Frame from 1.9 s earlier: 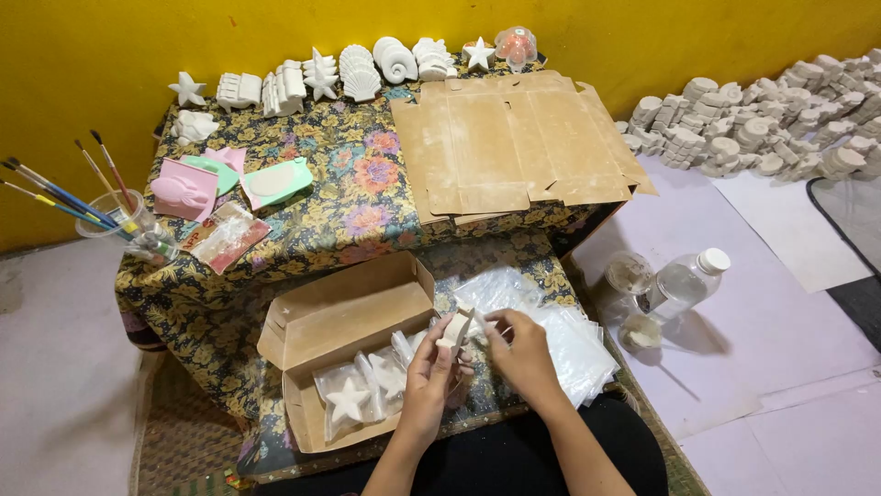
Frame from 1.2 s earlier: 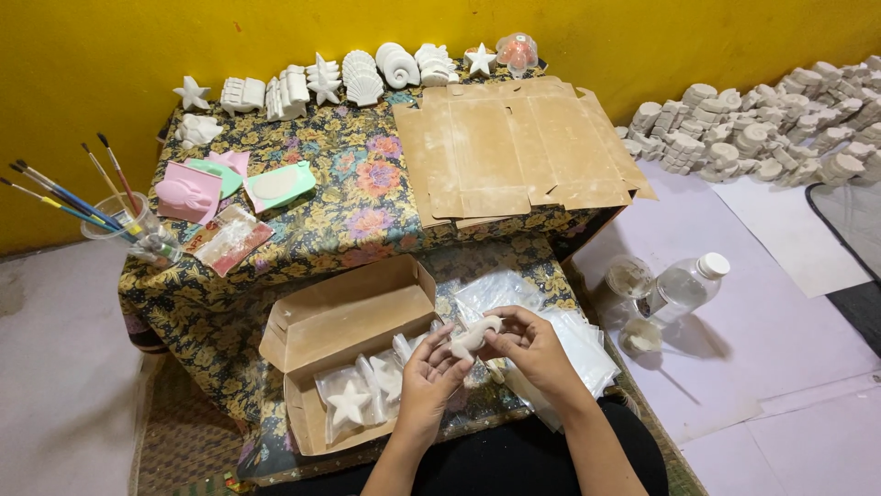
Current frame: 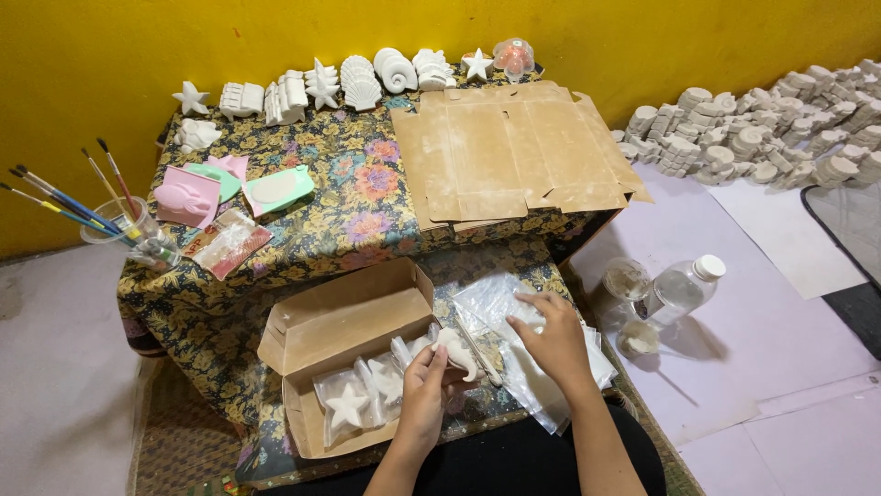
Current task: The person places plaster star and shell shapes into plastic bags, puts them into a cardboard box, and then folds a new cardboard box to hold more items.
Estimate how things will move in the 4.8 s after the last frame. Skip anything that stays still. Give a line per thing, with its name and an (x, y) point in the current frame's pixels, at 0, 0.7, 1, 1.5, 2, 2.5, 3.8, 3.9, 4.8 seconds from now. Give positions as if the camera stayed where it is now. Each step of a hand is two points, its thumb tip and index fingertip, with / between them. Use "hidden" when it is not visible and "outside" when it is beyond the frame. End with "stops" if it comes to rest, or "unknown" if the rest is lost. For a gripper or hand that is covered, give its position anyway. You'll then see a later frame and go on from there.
white plaster figure: (458, 354) (473, 366) (479, 365) (475, 354) (548, 309) (526, 335) (514, 349) (513, 349) (473, 351)
clear plastic bag: (496, 304) (479, 310) (477, 314) (479, 315) (471, 341) (464, 334) (465, 344) (463, 344) (459, 333)
left hand: (438, 347)/(458, 356) (477, 370)/(483, 360) (486, 377)/(488, 367) (477, 369)/(480, 364) (446, 352)/(454, 352) (459, 362)/(458, 368) (453, 365)/(446, 367) (453, 369)/(449, 369) (477, 371)/(473, 343)
right hand: (510, 317)/(516, 297) (511, 344)/(498, 333) (495, 357)/(489, 351) (478, 384)/(472, 342) (577, 302)/(560, 280) (535, 321)/(521, 292) (482, 352)/(497, 356) (480, 347)/(493, 354) (469, 371)/(473, 352)

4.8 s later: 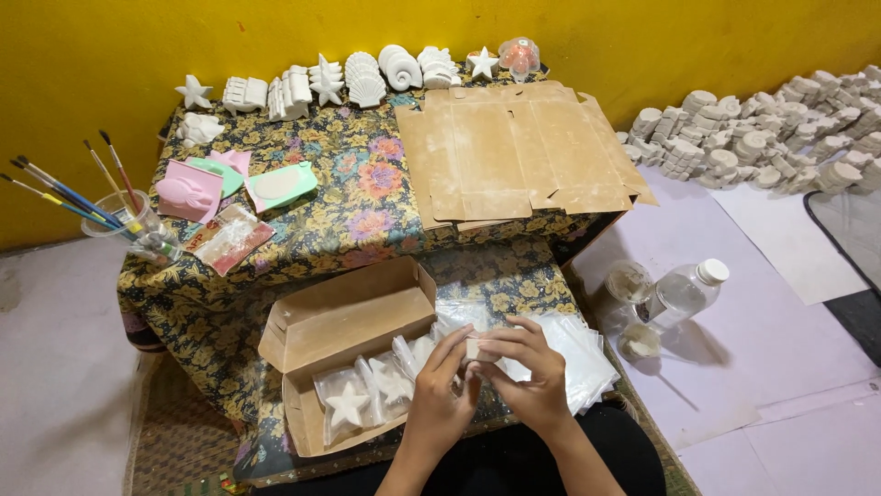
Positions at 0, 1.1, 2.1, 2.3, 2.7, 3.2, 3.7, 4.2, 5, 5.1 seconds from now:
white plaster figure: (478, 349) (564, 321) (476, 342) (488, 335) (493, 337) (496, 344) (493, 325) (483, 353) (470, 359) (472, 362)
clear plastic bag: (465, 331) (504, 301) (449, 348) (461, 338) (472, 346) (474, 349) (471, 336) (488, 380) (470, 380) (469, 387)
left hand: (482, 369)/(478, 341) (450, 364)/(439, 325) (464, 354)/(465, 342) (432, 343)/(457, 334) (462, 354)/(475, 347) (479, 366)/(476, 345) (436, 355)/(461, 335) (479, 368)/(484, 357) (450, 354)/(452, 363) (453, 359)/(449, 367)
right hand: (473, 369)/(478, 350) (586, 316)/(579, 304) (486, 341)/(476, 328) (518, 332)/(507, 318) (529, 331)/(516, 325) (523, 327)/(521, 315) (507, 324)/(500, 348) (489, 339)/(498, 313) (475, 380)/(473, 332) (474, 395)/(468, 348)

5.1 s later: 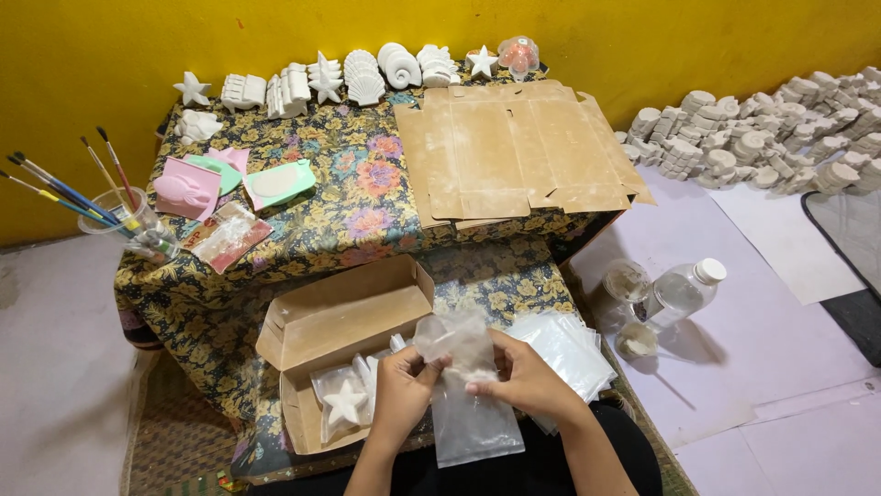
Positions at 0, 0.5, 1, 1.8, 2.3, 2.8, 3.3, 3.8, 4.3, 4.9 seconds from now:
white plaster figure: (469, 361) (474, 344) (468, 344) (459, 375) (460, 355) (476, 349) (471, 365) (459, 349) (473, 367) (418, 342)
clear plastic bag: (467, 386) (476, 342) (464, 340) (452, 370) (464, 327) (490, 308) (475, 318) (447, 307) (493, 323) (459, 323)
left hand: (451, 358)/(447, 366) (471, 360)/(472, 343) (465, 364)/(462, 350) (438, 351)/(435, 343) (441, 345)/(448, 348) (463, 359)/(459, 340) (458, 349)/(472, 363) (437, 344)/(454, 334) (462, 354)/(465, 352) (412, 330)/(422, 335)
right hand: (471, 394)/(466, 347) (482, 347)/(477, 336) (478, 354)/(478, 328) (463, 400)/(454, 358) (469, 354)/(475, 319) (481, 336)/(484, 346) (470, 345)/(476, 346) (478, 346)/(477, 342) (500, 327)/(516, 293) (522, 319)/(522, 331)

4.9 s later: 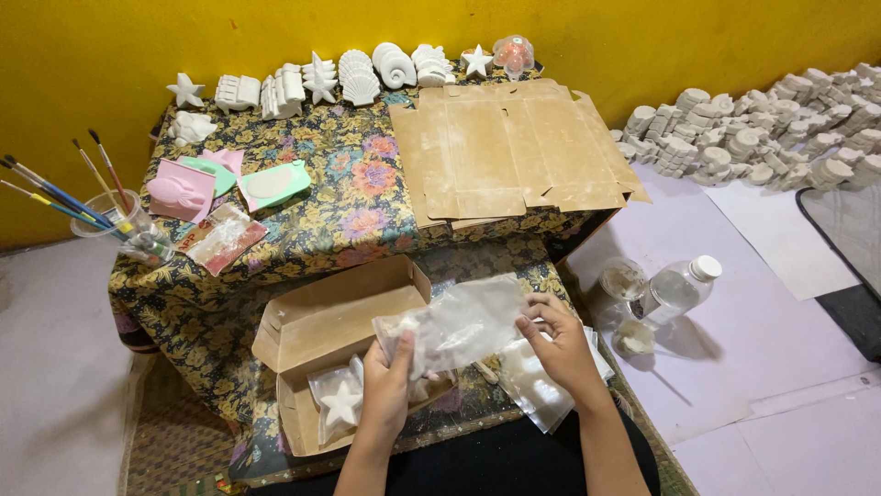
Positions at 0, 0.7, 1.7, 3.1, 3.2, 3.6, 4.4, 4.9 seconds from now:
white plaster figure: (413, 344) (420, 353) (466, 353) (471, 365) (470, 367) (457, 362) (444, 380) (436, 395)
clear plastic bag: (454, 325) (459, 347) (471, 316) (476, 344) (479, 342) (459, 332) (444, 373) (438, 388)
left hand: (407, 332)/(417, 338) (407, 332)/(423, 337) (451, 356)/(443, 334) (450, 361)/(456, 364) (448, 361)/(450, 364) (426, 355)/(439, 356) (468, 398)/(453, 370) (447, 389)/(438, 384)
right hand: (517, 320)/(517, 332) (533, 324)/(514, 305) (487, 348)/(491, 345) (488, 357)/(492, 347) (493, 351)/(489, 341) (491, 348)/(485, 342) (464, 377)/(465, 367) (450, 390)/(450, 384)

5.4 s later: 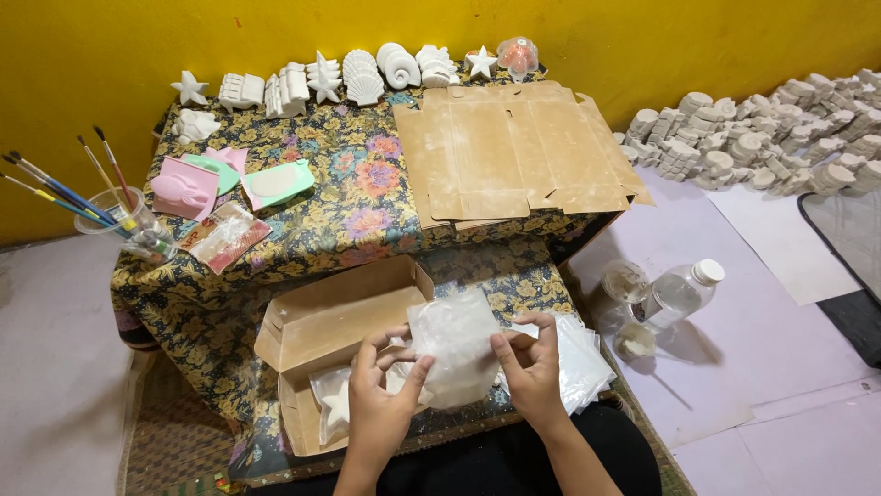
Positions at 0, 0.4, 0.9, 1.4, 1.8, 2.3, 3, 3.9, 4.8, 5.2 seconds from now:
white plaster figure: (457, 378) (461, 377) (460, 378) (452, 378) (446, 378) (447, 377) (447, 375) (420, 373) (299, 404) (301, 406)
clear plastic bag: (454, 347) (459, 353) (456, 362) (450, 360) (446, 361) (445, 370) (447, 370) (421, 371) (297, 402) (299, 404)
open cardboard box: (350, 355) (350, 355) (350, 355) (350, 355) (350, 355) (350, 355) (350, 355) (350, 355) (324, 368) (331, 363)
left hand: (432, 365)/(406, 331) (441, 371)/(436, 337) (433, 366)/(426, 364) (432, 358)/(433, 353) (412, 343)/(391, 303) (429, 366)/(418, 367) (445, 382)/(433, 347) (392, 355)/(389, 344) (255, 443)/(251, 415) (248, 426)/(257, 400)
right hand: (495, 343)/(516, 323) (487, 359)/(487, 332) (486, 351)/(483, 345) (485, 346)/(495, 324) (461, 375)/(456, 342) (468, 362)/(458, 358) (475, 356)/(463, 349) (441, 374)/(444, 377) (288, 423)/(300, 422) (291, 441)/(279, 410)

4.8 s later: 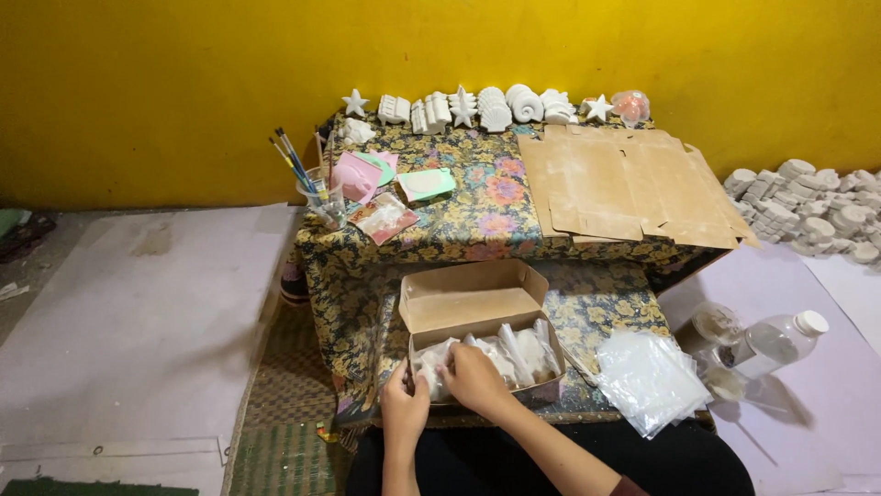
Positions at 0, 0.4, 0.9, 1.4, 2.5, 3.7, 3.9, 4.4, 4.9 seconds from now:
red paintbrush: (330, 158) (330, 158) (331, 148) (331, 133) (508, 346) stops
small yellow paint packet: hidden hidden hidden hidden hidden (380, 179) (465, 286) (492, 357) (502, 370)
left hand: (421, 379)/(414, 360) (416, 365)/(414, 352) (413, 359)/(424, 373) (415, 368)/(422, 385) (419, 366)/(417, 364) (420, 366)/(416, 360) (421, 367)/(418, 361) (417, 364)/(416, 358) (414, 321)/(417, 325)
right hand: (444, 371)/(453, 372) (449, 384)/(441, 358) (348, 157)/(363, 147) (323, 126)/(327, 135) (450, 280)/(447, 276) (383, 170)/(386, 170) (471, 273)/(466, 282) (486, 350)/(488, 346) (546, 289)/(541, 288)

